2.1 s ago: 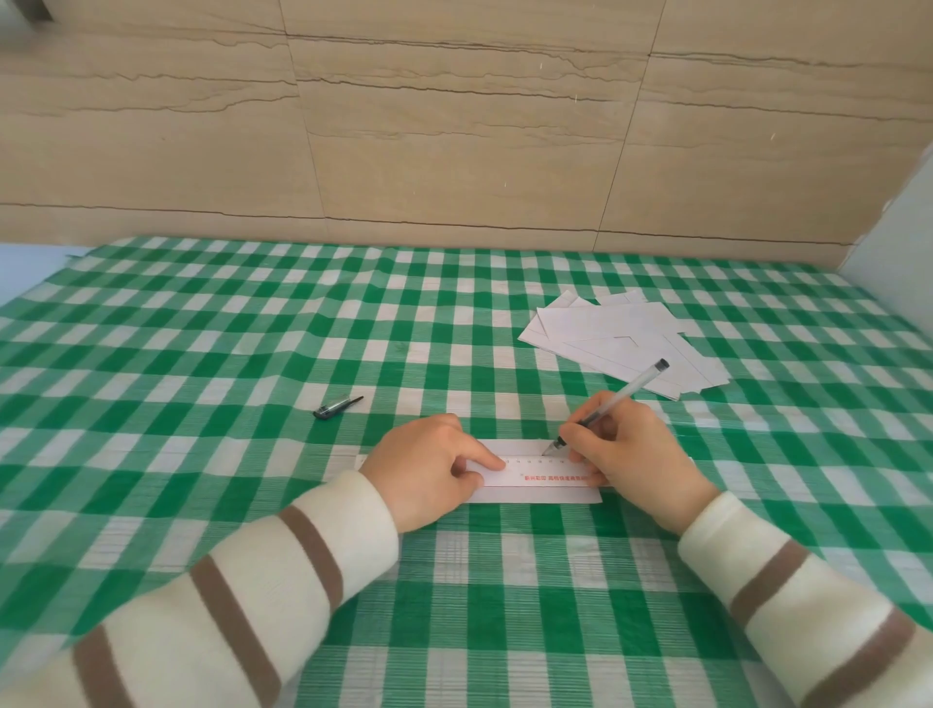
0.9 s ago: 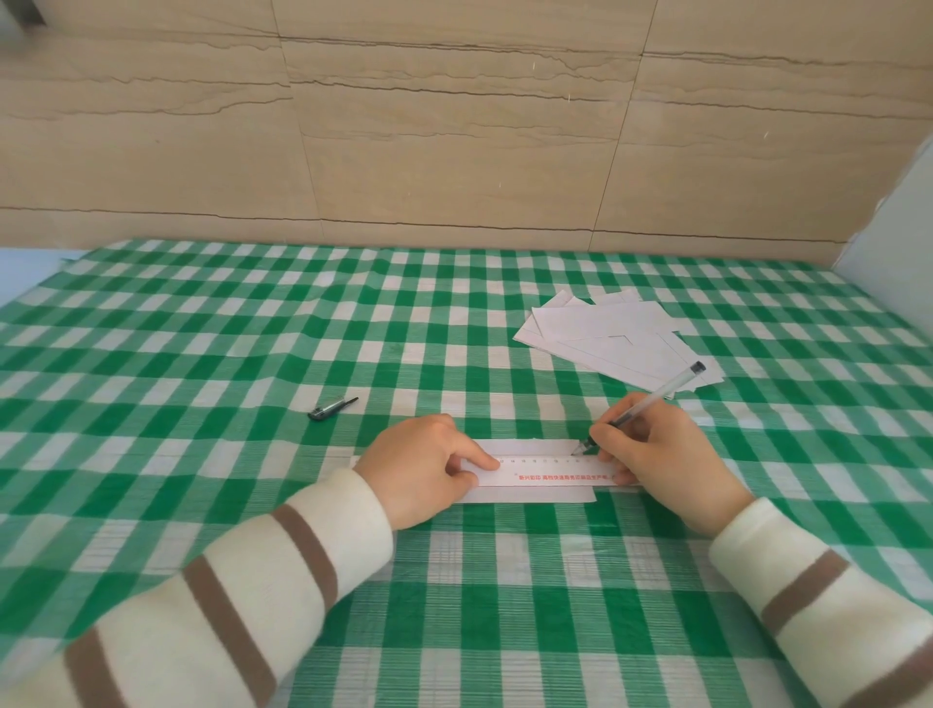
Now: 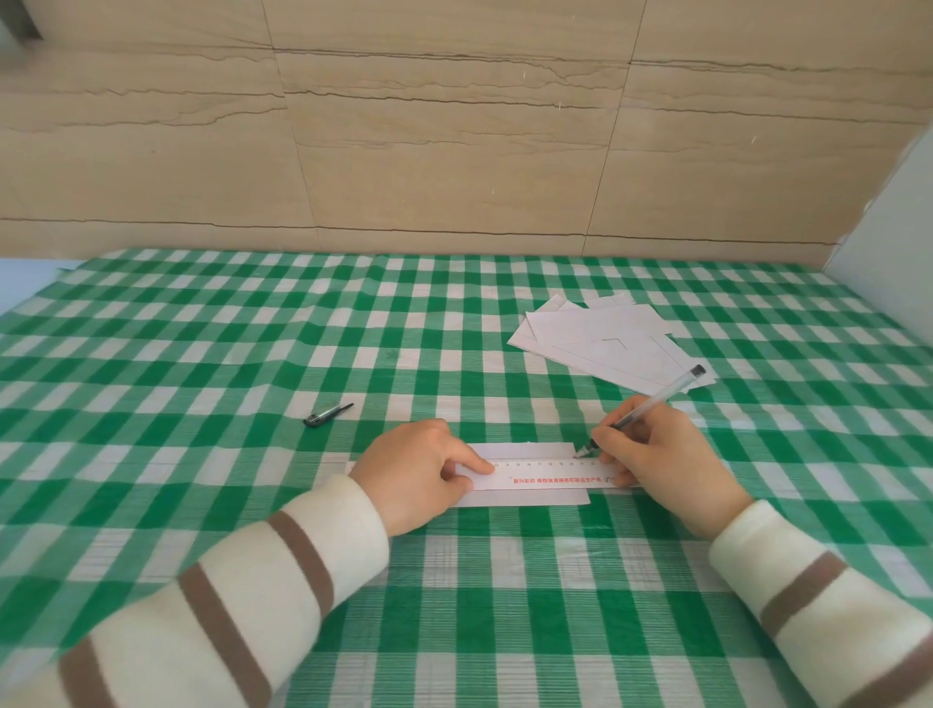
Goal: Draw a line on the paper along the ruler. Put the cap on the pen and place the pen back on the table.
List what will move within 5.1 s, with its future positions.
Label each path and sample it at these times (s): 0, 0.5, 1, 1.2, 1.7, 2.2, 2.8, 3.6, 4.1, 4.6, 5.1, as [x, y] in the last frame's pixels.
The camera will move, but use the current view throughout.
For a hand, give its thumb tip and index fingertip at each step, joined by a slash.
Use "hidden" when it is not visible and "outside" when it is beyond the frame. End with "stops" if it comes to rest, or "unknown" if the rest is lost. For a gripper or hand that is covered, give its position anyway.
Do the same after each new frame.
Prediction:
clear ballpoint pen: [646, 407] [646, 407] [632, 387] [612, 378] [516, 361] [428, 355] [435, 366] [428, 368] [417, 373] stops
black pen cap: [327, 415] [327, 415] [327, 415] [327, 415] [324, 412] [321, 409] [327, 397] [343, 398] [340, 398] [334, 396] [331, 394]
left hand: [475, 472]/[500, 462] [475, 473]/[500, 463] [474, 475]/[494, 465] [462, 469]/[478, 461] [342, 396]/[350, 387] [333, 407]/[334, 394] [335, 404]/[338, 397] [353, 415]/[359, 405] [359, 415]/[364, 401] [355, 414]/[359, 406] [356, 414]/[359, 409]
right hand: [594, 427]/[596, 434] [595, 426]/[597, 433] [585, 405]/[584, 409] [563, 397]/[566, 401] [472, 380]/[474, 379] [387, 369]/[387, 372] [395, 378]/[393, 379] [389, 379]/[384, 385] [384, 388]/[381, 383] [378, 393]/[372, 389] [378, 393]/[372, 390]

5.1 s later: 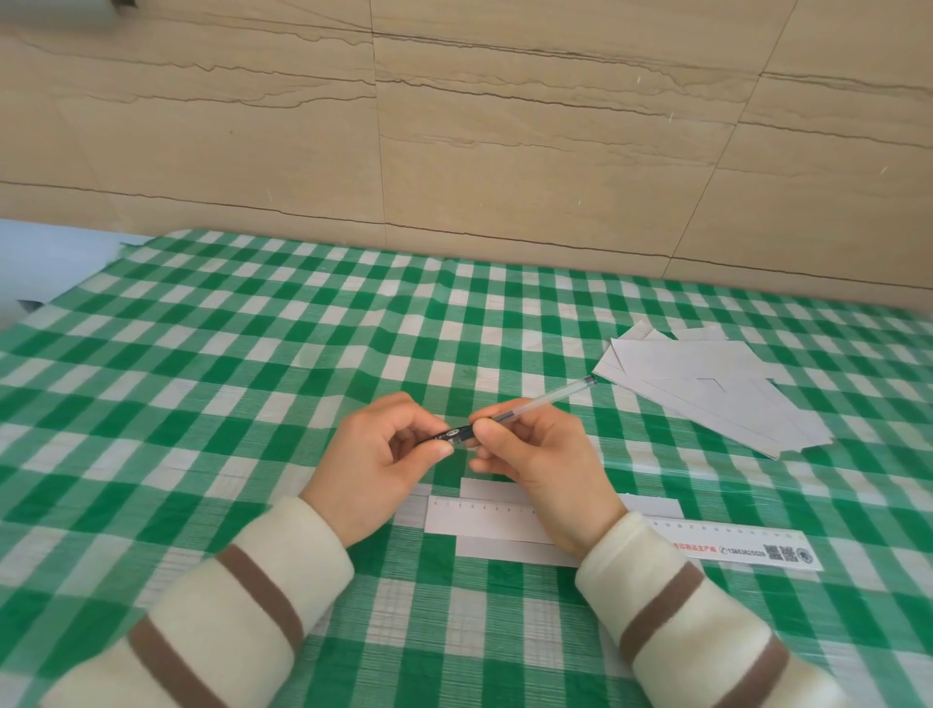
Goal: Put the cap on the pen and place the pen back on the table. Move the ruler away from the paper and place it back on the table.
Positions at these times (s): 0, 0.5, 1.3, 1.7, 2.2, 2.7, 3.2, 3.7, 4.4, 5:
clear ballpoint pen: [518, 410] [514, 410] [446, 390] [421, 401] [419, 411] [421, 418] [420, 435] stops
black pen cap: [450, 435] [449, 432] [428, 442] [410, 448] [410, 453] [410, 456] [409, 473] stops
white ruler with red lettering: [611, 531] [611, 531] [611, 531] [611, 531] [611, 531] [611, 531] [611, 531] [619, 534] [623, 538] [651, 486]
left hand: [449, 446]/[455, 441] [448, 443]/[454, 437] [449, 453]/[426, 428] [428, 455]/[407, 446] [430, 460]/[409, 446] [429, 460]/[411, 445] [449, 413]/[428, 391] [538, 524]/[530, 491] [553, 545]/[550, 494] [550, 428]/[545, 397]
right hand: [475, 425]/[472, 423] [473, 423]/[468, 418] [439, 383]/[446, 412] [415, 402]/[440, 428] [418, 414]/[443, 427] [422, 410]/[459, 425] [494, 414]/[517, 424] [629, 498]/[633, 490] [644, 550]/[634, 512] [641, 473]/[639, 476]

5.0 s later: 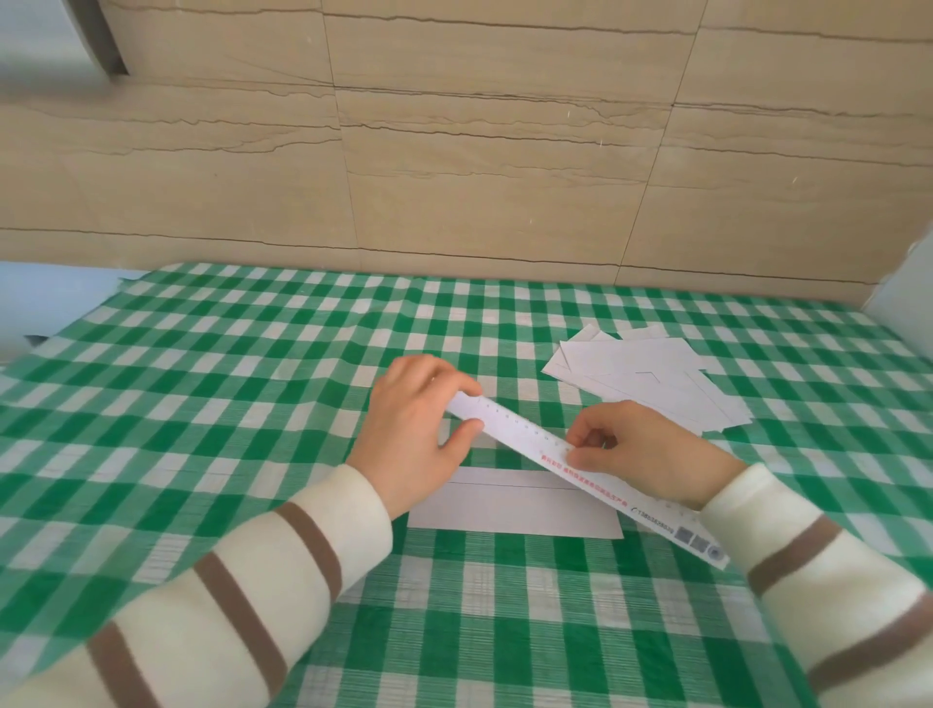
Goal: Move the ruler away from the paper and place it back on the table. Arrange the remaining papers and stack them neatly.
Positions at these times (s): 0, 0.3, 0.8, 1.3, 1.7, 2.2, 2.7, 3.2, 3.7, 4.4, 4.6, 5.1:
white ruler with red lettering: [561, 458] [536, 425] [453, 401] [361, 414] [315, 436] [321, 442] [325, 443] [332, 422] stops
left hand: [479, 416]/[476, 390] [462, 398]/[452, 364] [480, 451]/[438, 366] [383, 440]/[357, 390] [329, 457]/[312, 425] [333, 458]/[319, 441] [338, 461]/[317, 436] [351, 428]/[324, 413] [436, 404]/[406, 382] [562, 392]/[539, 380] [592, 388]/[577, 382] [620, 385]/[620, 386]
right hand: [564, 452]/[563, 455] [534, 417]/[531, 413] [461, 389]/[464, 388] [369, 396]/[375, 398] [328, 403]/[344, 414] [328, 408]/[350, 423] [326, 411]/[354, 424] [373, 400]/[391, 413] [469, 394]/[485, 403] [606, 393]/[619, 398] [645, 386]/[655, 383] [664, 387]/[675, 359]

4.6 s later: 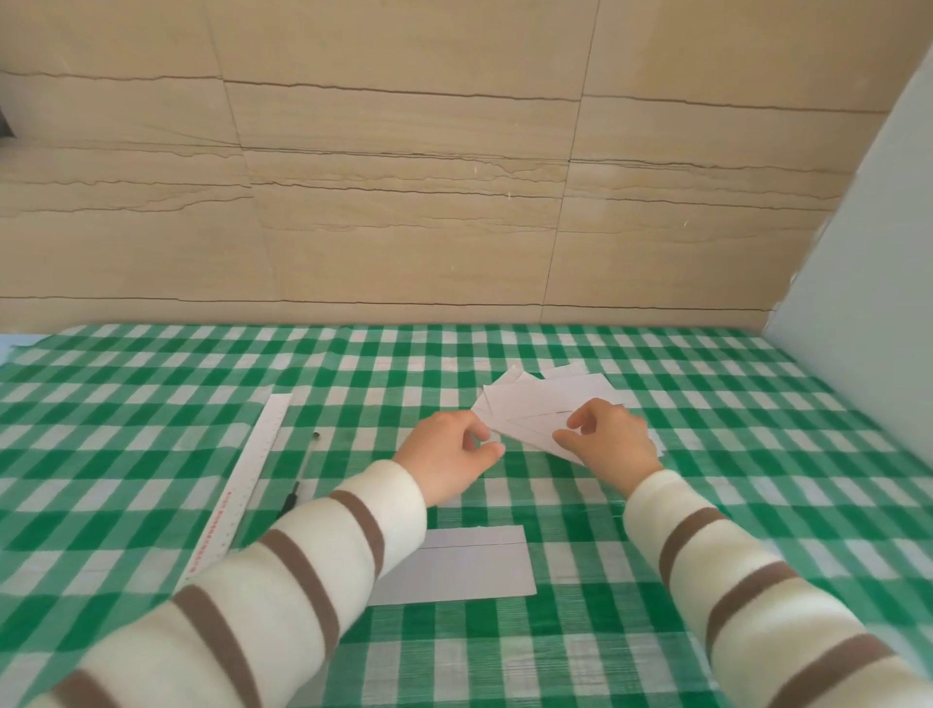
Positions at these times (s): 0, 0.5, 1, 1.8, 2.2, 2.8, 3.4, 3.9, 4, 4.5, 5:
pile of white paper strips: [563, 412] [563, 415] [548, 417] [569, 413] [555, 425] [550, 432] [536, 425] [543, 419] [545, 416] [542, 422] [523, 409]
left hand: [501, 439]/[490, 431] [532, 431]/[535, 430] [521, 440]/[535, 442] [522, 443]/[535, 435] [529, 449]/[535, 438] [532, 445]/[533, 433] [499, 438]/[511, 417] [502, 437]/[507, 412] [508, 434]/[511, 408] [527, 428]/[534, 409] [502, 407]/[507, 386]
right hand: [557, 430]/[568, 424] [579, 427]/[590, 397] [574, 393]/[540, 369] [575, 364]/[587, 370] [549, 398]/[564, 405] [555, 415]/[552, 411] [585, 417]/[624, 390] [599, 399]/[611, 398] [592, 394]/[601, 404] [543, 407]/[547, 404] [509, 414]/[500, 378]

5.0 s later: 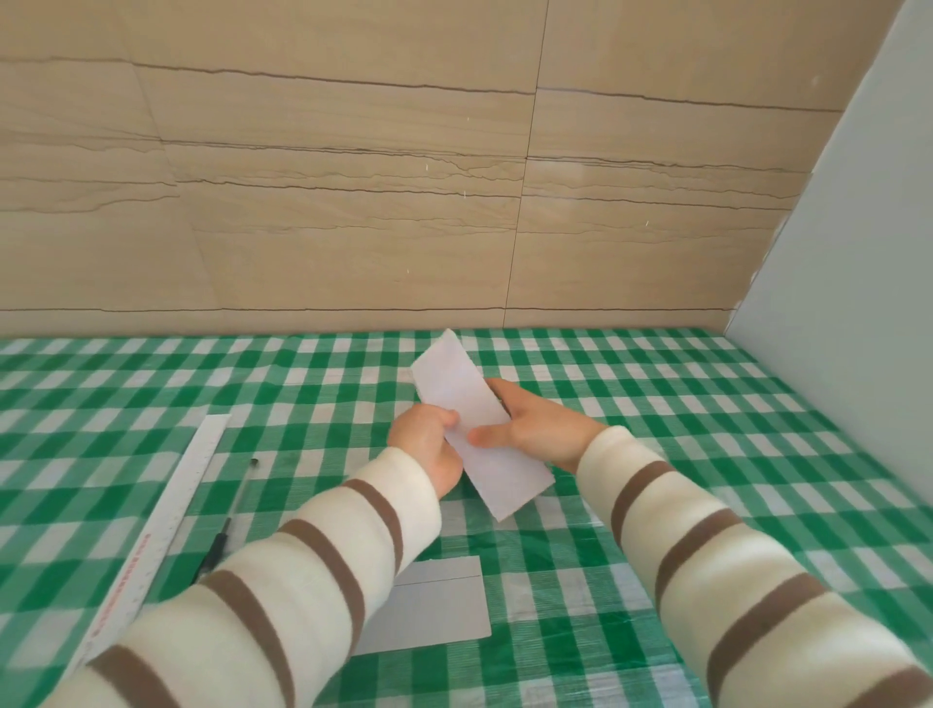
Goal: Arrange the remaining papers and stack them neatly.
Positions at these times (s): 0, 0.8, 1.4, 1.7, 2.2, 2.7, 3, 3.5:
pile of white paper strips: [480, 425] [421, 442] [428, 461] [430, 462] [430, 459] [384, 450] [383, 462] [384, 462]
left hand: [456, 425]/[462, 400] [349, 442]/[347, 421] [365, 459]/[369, 427] [369, 464]/[374, 423] [363, 467]/[367, 438] [306, 447]/[289, 417] [291, 464]/[300, 449] [292, 463]/[306, 456]
right hand: [461, 436]/[452, 395] [495, 434]/[483, 423] [517, 459]/[495, 428] [510, 466]/[485, 428] [498, 461]/[484, 437] [459, 439]/[467, 404] [461, 448]/[459, 432] [461, 453]/[463, 439]

